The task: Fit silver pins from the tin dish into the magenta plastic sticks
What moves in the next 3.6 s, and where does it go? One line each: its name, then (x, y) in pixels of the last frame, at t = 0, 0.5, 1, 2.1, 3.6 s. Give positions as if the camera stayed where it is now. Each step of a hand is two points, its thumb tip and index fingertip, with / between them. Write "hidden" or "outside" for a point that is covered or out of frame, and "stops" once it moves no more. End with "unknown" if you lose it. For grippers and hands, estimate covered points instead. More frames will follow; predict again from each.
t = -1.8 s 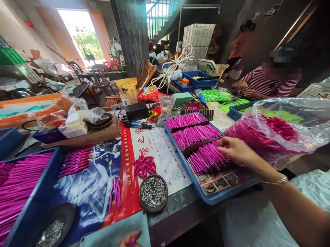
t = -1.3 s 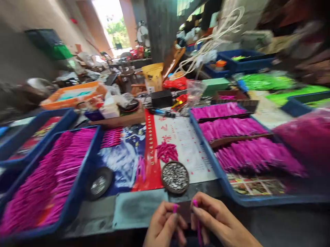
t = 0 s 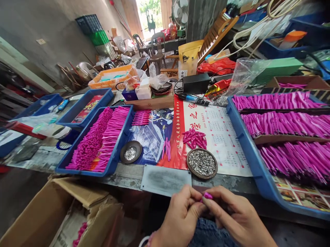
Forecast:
bunch of magenta plastic sticks: (207, 198) (208, 239) (207, 218) (190, 179) (195, 187)
left hand: (206, 203)/(203, 206) (218, 225)/(204, 224) (215, 204)/(217, 213) (195, 178)/(188, 177) (203, 177)/(194, 176)
right hand: (205, 202)/(203, 204) (204, 211)/(212, 221) (200, 189)/(209, 197) (188, 173)/(191, 178) (192, 167)/(199, 174)

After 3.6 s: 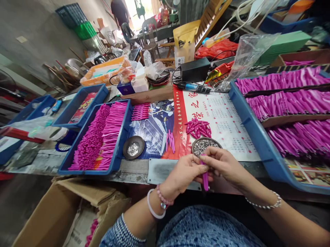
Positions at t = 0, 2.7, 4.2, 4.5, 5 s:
bunch of magenta plastic sticks: (205, 176) hidden (191, 190) (192, 191) (197, 186)
right hand: (200, 157)/(207, 163) (197, 137)/(198, 139) (186, 163)/(196, 172) (191, 161)/(198, 172) (194, 155)/(202, 166)

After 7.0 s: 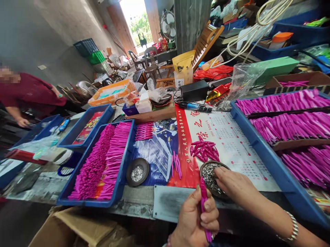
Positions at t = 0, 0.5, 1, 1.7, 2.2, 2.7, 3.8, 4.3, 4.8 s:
bunch of magenta plastic sticks: (205, 208) (206, 202) (210, 207) (212, 214) (215, 217) (219, 217) (212, 214) (211, 204) (212, 199)
left hand: (201, 189)/(210, 195) (199, 193)/(209, 203) (207, 198)/(214, 206) (208, 193)/(215, 200) (212, 197)/(217, 207) (217, 200)/(222, 209) (208, 197)/(219, 205) (206, 195)/(218, 202) (210, 191)/(217, 198)

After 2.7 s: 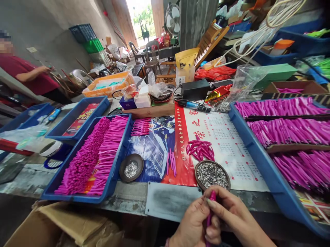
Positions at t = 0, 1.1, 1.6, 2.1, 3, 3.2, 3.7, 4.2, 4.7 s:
bunch of magenta plastic sticks: (210, 215) (204, 212) (203, 202) (204, 197) (206, 216) (209, 219) (208, 220) (205, 217) (201, 215)
left hand: (210, 199)/(214, 207) (201, 195)/(211, 204) (199, 193)/(209, 201) (203, 190)/(209, 197) (205, 197)/(208, 203) (207, 198)/(211, 206) (207, 196)/(215, 210) (205, 193)/(211, 203) (198, 184)/(207, 194)
right hand: (209, 200)/(207, 204) (218, 174)/(218, 179) (216, 177)/(210, 179) (222, 185)/(221, 181) (209, 201)/(206, 192) (210, 202)/(212, 205) (210, 188)/(208, 195) (205, 193)/(206, 195) (196, 186)/(198, 186)

